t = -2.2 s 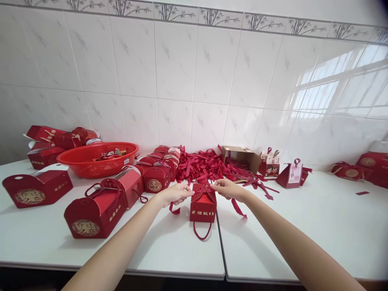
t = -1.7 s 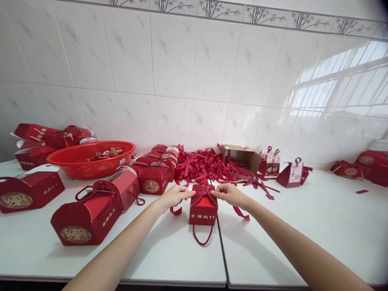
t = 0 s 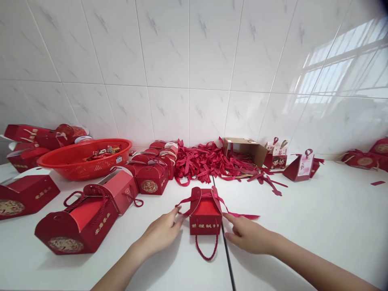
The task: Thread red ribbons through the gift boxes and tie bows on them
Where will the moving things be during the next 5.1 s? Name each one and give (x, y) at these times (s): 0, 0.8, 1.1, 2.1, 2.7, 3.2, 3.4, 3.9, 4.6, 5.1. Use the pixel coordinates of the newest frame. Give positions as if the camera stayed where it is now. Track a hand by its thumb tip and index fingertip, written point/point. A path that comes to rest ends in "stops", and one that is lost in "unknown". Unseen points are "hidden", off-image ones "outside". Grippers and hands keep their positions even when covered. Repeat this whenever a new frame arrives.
red satin ribbon: (205, 195) (207, 197) (205, 196) (210, 176) (210, 176) (223, 185) (224, 186) (212, 176) (212, 174) (207, 199)
left hand: (185, 221)/(185, 219) (159, 208)/(162, 203) (153, 190)/(156, 188) (208, 153)/(208, 168) (216, 162)/(206, 181) (194, 142)/(201, 152) (195, 139)/(201, 150) (222, 166)/(215, 180) (205, 169)/(208, 186) (149, 207)/(144, 219)
right hand: (228, 235)/(222, 221) (253, 207)/(256, 205) (254, 188)/(255, 189) (219, 163)/(216, 160) (209, 167)/(213, 177) (238, 150)/(235, 150) (233, 154)/(229, 155) (220, 164)/(215, 170) (230, 174)/(215, 169) (263, 193)/(260, 200)

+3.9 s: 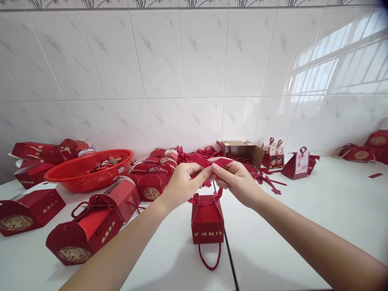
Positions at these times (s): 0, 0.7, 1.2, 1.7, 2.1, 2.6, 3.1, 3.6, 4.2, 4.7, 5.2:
red satin ribbon: (207, 178) (207, 176) (206, 201) (207, 207) (208, 207) (208, 209) (207, 209) (207, 204) (207, 202) (208, 205) (206, 211)
left hand: (215, 168)/(211, 182) (201, 172)/(204, 188) (152, 212)/(148, 224) (152, 221)/(149, 231) (192, 203)/(188, 207) (198, 206)/(188, 213) (193, 225)/(192, 232) (204, 202)/(210, 205) (201, 209)/(211, 200) (203, 207)/(211, 211) (192, 211)/(194, 213)
right hand: (213, 167)/(209, 172) (224, 175)/(210, 171) (258, 191)/(257, 199) (262, 205)/(259, 209) (231, 196)/(233, 204) (216, 206)/(225, 202) (227, 198)/(230, 209) (210, 203)/(211, 211) (212, 208)/(212, 208) (213, 214)/(213, 212) (223, 213)/(225, 215)

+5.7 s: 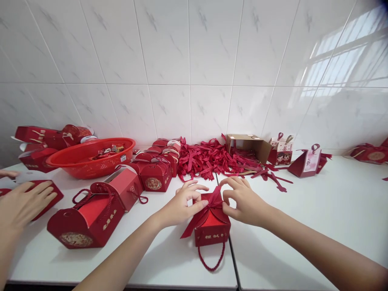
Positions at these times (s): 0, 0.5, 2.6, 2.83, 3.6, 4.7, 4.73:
red gift box with rope handle: (212, 221) (214, 222) (361, 179) stops
red satin ribbon: (210, 207) (213, 208) (364, 168) stops
red gift box with rope handle: (85, 221) (85, 221) hidden (171, 230) hidden (200, 222) (200, 222)
right hand: (225, 204)/(228, 210) (231, 208)/(238, 213) (241, 217)/(234, 195) (229, 226)/(218, 203) (230, 200)/(228, 190) (262, 199)/(263, 204) (260, 197)/(261, 201)

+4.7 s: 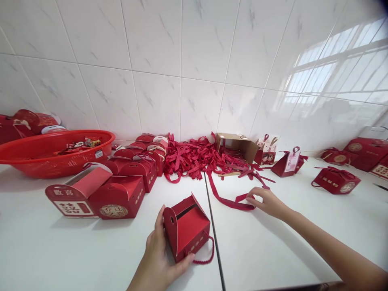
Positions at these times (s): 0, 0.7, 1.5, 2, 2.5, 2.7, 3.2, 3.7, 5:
red gift box with rope handle: (186, 229) (186, 232) (187, 232) (195, 227) (195, 232) (195, 230) (195, 230) (197, 232) (202, 235)
red satin ribbon: (230, 202) (224, 203) (238, 213) (236, 220) (240, 232) (239, 231) (239, 233) (238, 233) (236, 240)
left hand: (187, 248)/(162, 208) (186, 252)/(160, 211) (185, 254)/(161, 211) (176, 240)/(173, 212) (187, 221)/(200, 205) (188, 211)/(201, 200) (196, 214)/(203, 209) (196, 218)/(204, 212) (198, 221)/(207, 217)
right hand: (248, 198)/(248, 202) (213, 187)/(214, 186) (218, 191)/(218, 193) (223, 202)/(228, 198) (224, 220)/(220, 220) (220, 220)/(216, 220) (219, 218)/(216, 223) (214, 217)/(214, 211) (219, 220)/(218, 218)

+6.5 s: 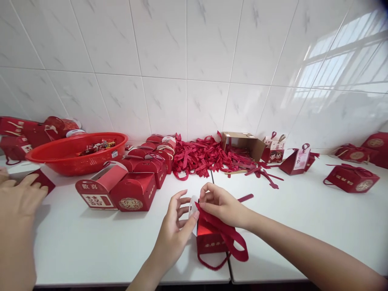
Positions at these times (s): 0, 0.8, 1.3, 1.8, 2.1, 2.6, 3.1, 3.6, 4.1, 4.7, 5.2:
red satin ribbon: (229, 234) (213, 217) (214, 203) (214, 214) (214, 207) (211, 206) (211, 205) (212, 205) (214, 204) (218, 206) (209, 209)
left hand: (194, 210)/(187, 194) (170, 208)/(169, 216) (197, 202)/(193, 215) (189, 216)/(175, 228) (176, 219)/(171, 220) (184, 232)/(178, 213) (167, 201)/(171, 199) (158, 180)/(160, 180) (179, 164)/(176, 160) (188, 145)/(186, 143) (191, 146)/(193, 147)
right hand: (197, 206)/(203, 200) (231, 186)/(229, 186) (229, 212)/(232, 219) (243, 222)/(252, 230) (251, 216)/(257, 218) (237, 244)/(226, 227) (257, 204)/(253, 203) (273, 182)/(267, 178) (278, 160)/(269, 158) (264, 141)/(253, 143) (249, 144)/(242, 149)

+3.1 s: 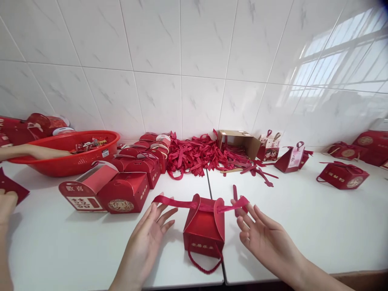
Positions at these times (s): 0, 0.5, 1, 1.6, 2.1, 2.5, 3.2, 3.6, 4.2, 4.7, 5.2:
red gift box with rope handle: (204, 227) (204, 227) (204, 227) (204, 227) (204, 227) (204, 227) (204, 227) (204, 227) (204, 227) (204, 235) (199, 236)
red satin ribbon: (205, 206) (205, 207) (206, 206) (209, 210) (199, 213) (202, 184) (197, 182) (201, 176) (200, 215) stops
left hand: (157, 203)/(162, 201) (146, 182)/(149, 182) (169, 164)/(166, 160) (176, 144)/(175, 141) (180, 145)/(183, 146) (210, 168)/(198, 149) (194, 166)/(200, 157) (186, 177)/(178, 143) (158, 221)/(158, 211) (190, 213)/(182, 212) (177, 225)/(175, 232)
right hand: (251, 205)/(247, 203) (268, 181)/(262, 178) (273, 160)/(263, 157) (258, 140)/(247, 141) (243, 143)/(236, 148) (208, 173)/(206, 179) (218, 178)/(200, 178) (231, 178)/(215, 174) (251, 203)/(244, 197) (214, 209)/(212, 194) (230, 213)/(236, 225)

